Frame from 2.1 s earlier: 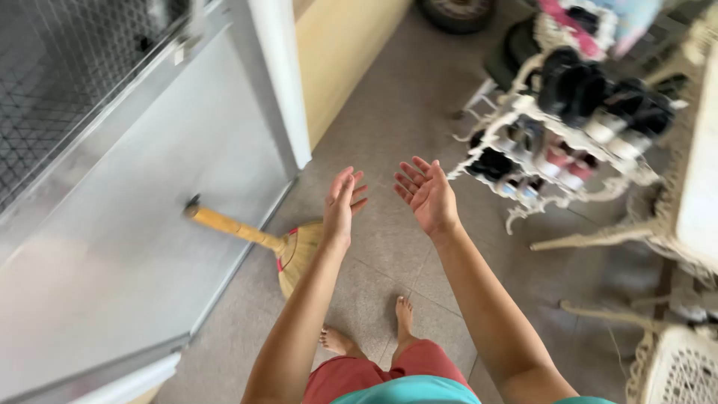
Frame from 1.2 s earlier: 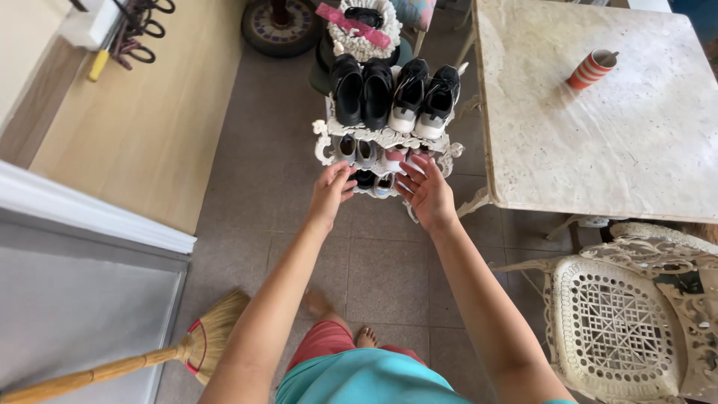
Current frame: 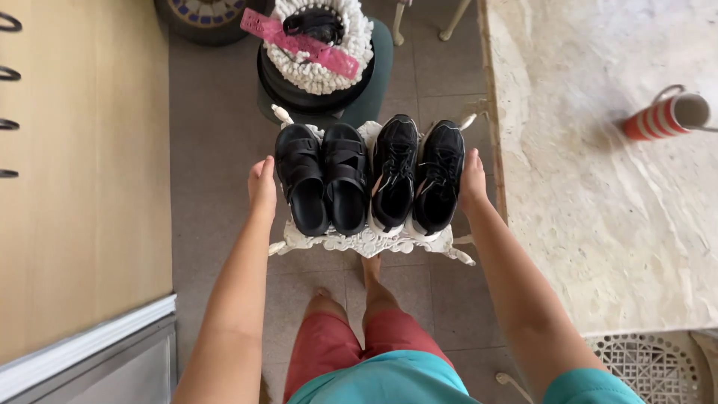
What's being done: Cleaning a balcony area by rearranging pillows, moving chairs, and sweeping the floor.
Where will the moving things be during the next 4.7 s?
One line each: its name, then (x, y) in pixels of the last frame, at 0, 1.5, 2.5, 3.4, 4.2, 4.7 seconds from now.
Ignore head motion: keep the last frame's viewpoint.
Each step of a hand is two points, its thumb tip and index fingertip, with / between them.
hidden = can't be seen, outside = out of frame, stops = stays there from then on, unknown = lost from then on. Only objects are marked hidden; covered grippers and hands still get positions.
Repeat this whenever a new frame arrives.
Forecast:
white ornate shoe rack with shoes: (370, 189) (353, 235) (305, 289) (214, 400) (132, 395) (120, 396)
left hand: (269, 159)/(271, 160) (248, 254)/(258, 260) (180, 363)/(202, 362) outside outside outside
right hand: (477, 149)/(468, 150) (420, 171)/(405, 186) (345, 221)/(328, 235) (165, 326)/(191, 327) (49, 314)/(89, 314) (67, 297)/(90, 314)

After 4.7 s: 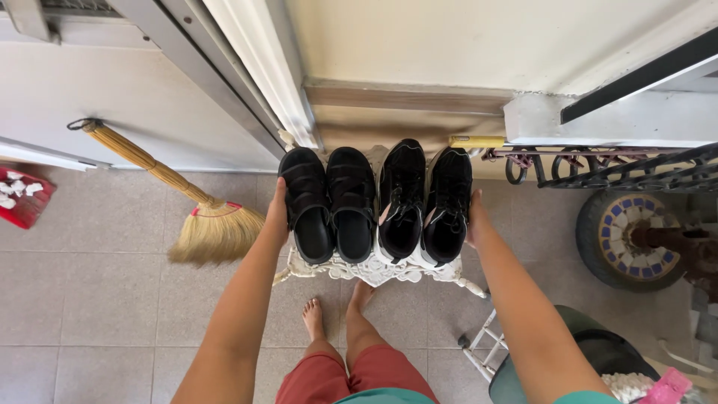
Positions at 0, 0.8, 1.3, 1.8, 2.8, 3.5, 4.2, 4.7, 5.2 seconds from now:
white ornate shoe rack with shoes: (376, 215) (375, 218) (374, 218) (343, 242) (366, 238) (361, 232) (368, 222) (363, 220) (370, 216)
left hand: (280, 178)/(296, 186) (289, 177)/(290, 191) (289, 183)/(282, 188) (263, 188)/(258, 178) (280, 146)/(274, 152) (265, 169)/(271, 153) (296, 249)/(274, 231) (312, 261)/(287, 248) (316, 260)/(287, 247)
right hand: (477, 190)/(448, 193) (475, 189)/(456, 194) (470, 198)/(469, 211) (388, 224)/(391, 215) (353, 299)/(340, 286) (348, 303)/(334, 289) (453, 297)/(481, 294) (459, 295)/(466, 304) (464, 300)/(469, 308)

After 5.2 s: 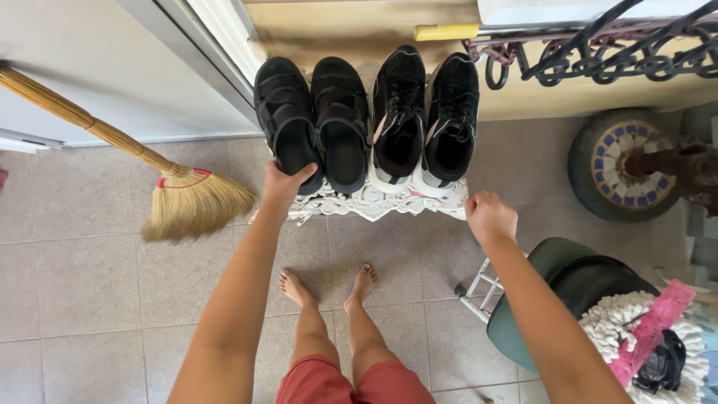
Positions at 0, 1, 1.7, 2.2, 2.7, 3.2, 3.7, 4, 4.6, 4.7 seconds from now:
green stool stacked with mop head and pink ruler: (595, 320) (595, 320) (595, 320) (595, 320) (595, 320) (595, 320) (582, 328) (577, 321) (577, 325) (571, 320)
left hand: (317, 167)/(285, 162) (347, 188)/(296, 146) (466, 292)/(475, 249) outside outside/(653, 397) (659, 338)/(636, 316) (632, 317)/(599, 286) (606, 293)/(566, 275) (601, 293)/(566, 283) (589, 286)/(556, 279)
right hand: (474, 198)/(478, 205) (450, 188)/(466, 175) (568, 334)/(544, 299) outside outside outside (710, 398)/(689, 390) (690, 377)/(663, 368) (657, 369)/(638, 362) (653, 368)/(635, 360)

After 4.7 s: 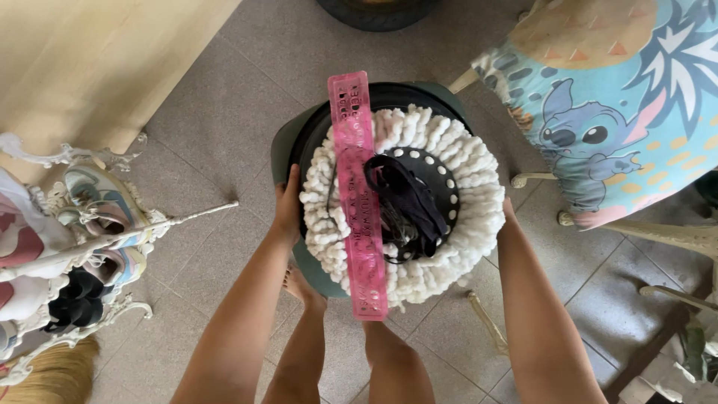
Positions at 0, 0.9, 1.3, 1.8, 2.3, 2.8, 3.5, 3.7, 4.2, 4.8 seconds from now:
green stool stacked with mop head and pink ruler: (384, 193) (306, 136) (294, 125) (281, 119) (256, 92) (207, 87) (113, 3) stops
left hand: (292, 166)/(292, 179) (149, 155)/(177, 157) (186, 148)/(183, 150) (200, 172)/(194, 163) (199, 169)/(192, 171) (131, 152)/(134, 161) (107, 139)/(121, 142) (60, 145)/(85, 141) outside outside
right hand: (473, 175)/(465, 179) (394, 125)/(404, 120) (373, 95)/(388, 86) (368, 128)/(406, 138) (340, 120)/(339, 128) (283, 107)/(308, 112) (241, 96)/(257, 99) (189, 109)/(213, 114) outside outside

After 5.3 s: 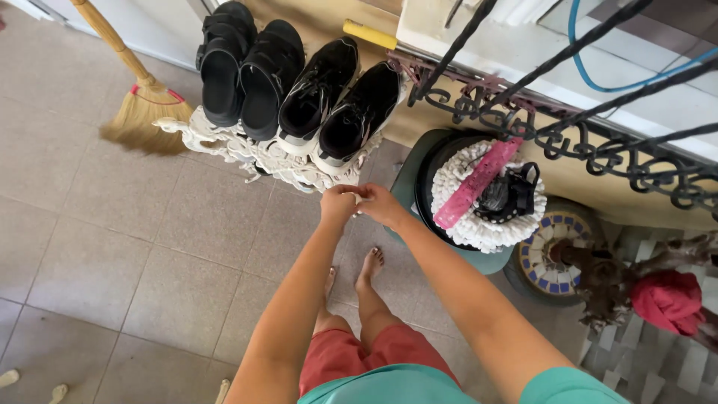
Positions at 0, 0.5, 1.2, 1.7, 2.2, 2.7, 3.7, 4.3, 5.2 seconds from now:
white ornate shoe rack with shoes: (286, 114) (293, 118) (321, 187) (321, 187) hidden hidden hidden hidden hidden
left hand: (352, 199)/(359, 191) (360, 195)/(352, 195) (534, 287)/(539, 280) outside outside outside outside outside outside
right hand: (353, 201)/(351, 192) (374, 188)/(369, 182) (572, 326)/(558, 301) outside outside outside outside outside outside

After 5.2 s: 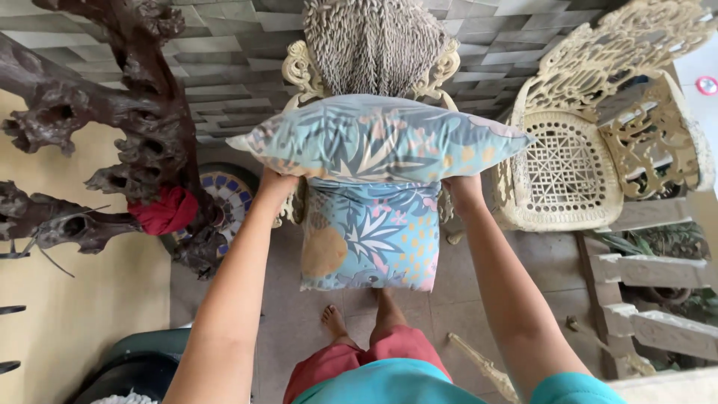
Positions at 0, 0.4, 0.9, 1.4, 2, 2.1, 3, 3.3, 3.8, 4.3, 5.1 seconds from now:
blue Stitch print pillow: (376, 144) (376, 129) (381, 169) (377, 186) (367, 182) (362, 184) (386, 191) (530, 192) (644, 195) (539, 125) (553, 94)
blue Stitch print pillow: (370, 238) (370, 238) (370, 238) (389, 275) (377, 266) (369, 264) (463, 272) (540, 287) (586, 276) (497, 225) (524, 255)
left hand: (307, 174)/(291, 150) (360, 130)/(343, 63) (385, 216)/(394, 192) (385, 245)/(390, 230) (367, 231)/(371, 220) (365, 224)/(366, 215) (410, 249)/(403, 220) (555, 267)/(562, 239) (659, 249)/(685, 222) (576, 131)/(571, 99) (455, 178)/(453, 145)
right hand: (439, 167)/(446, 152) (443, 167)/(452, 153) (430, 217)/(436, 213) (408, 267)/(404, 272) (395, 261)/(385, 259) (390, 262)/(379, 260) (454, 266)/(449, 247) (538, 273)/(535, 254) (586, 266)/(579, 254) (534, 235)/(523, 228) (479, 201)/(476, 190)

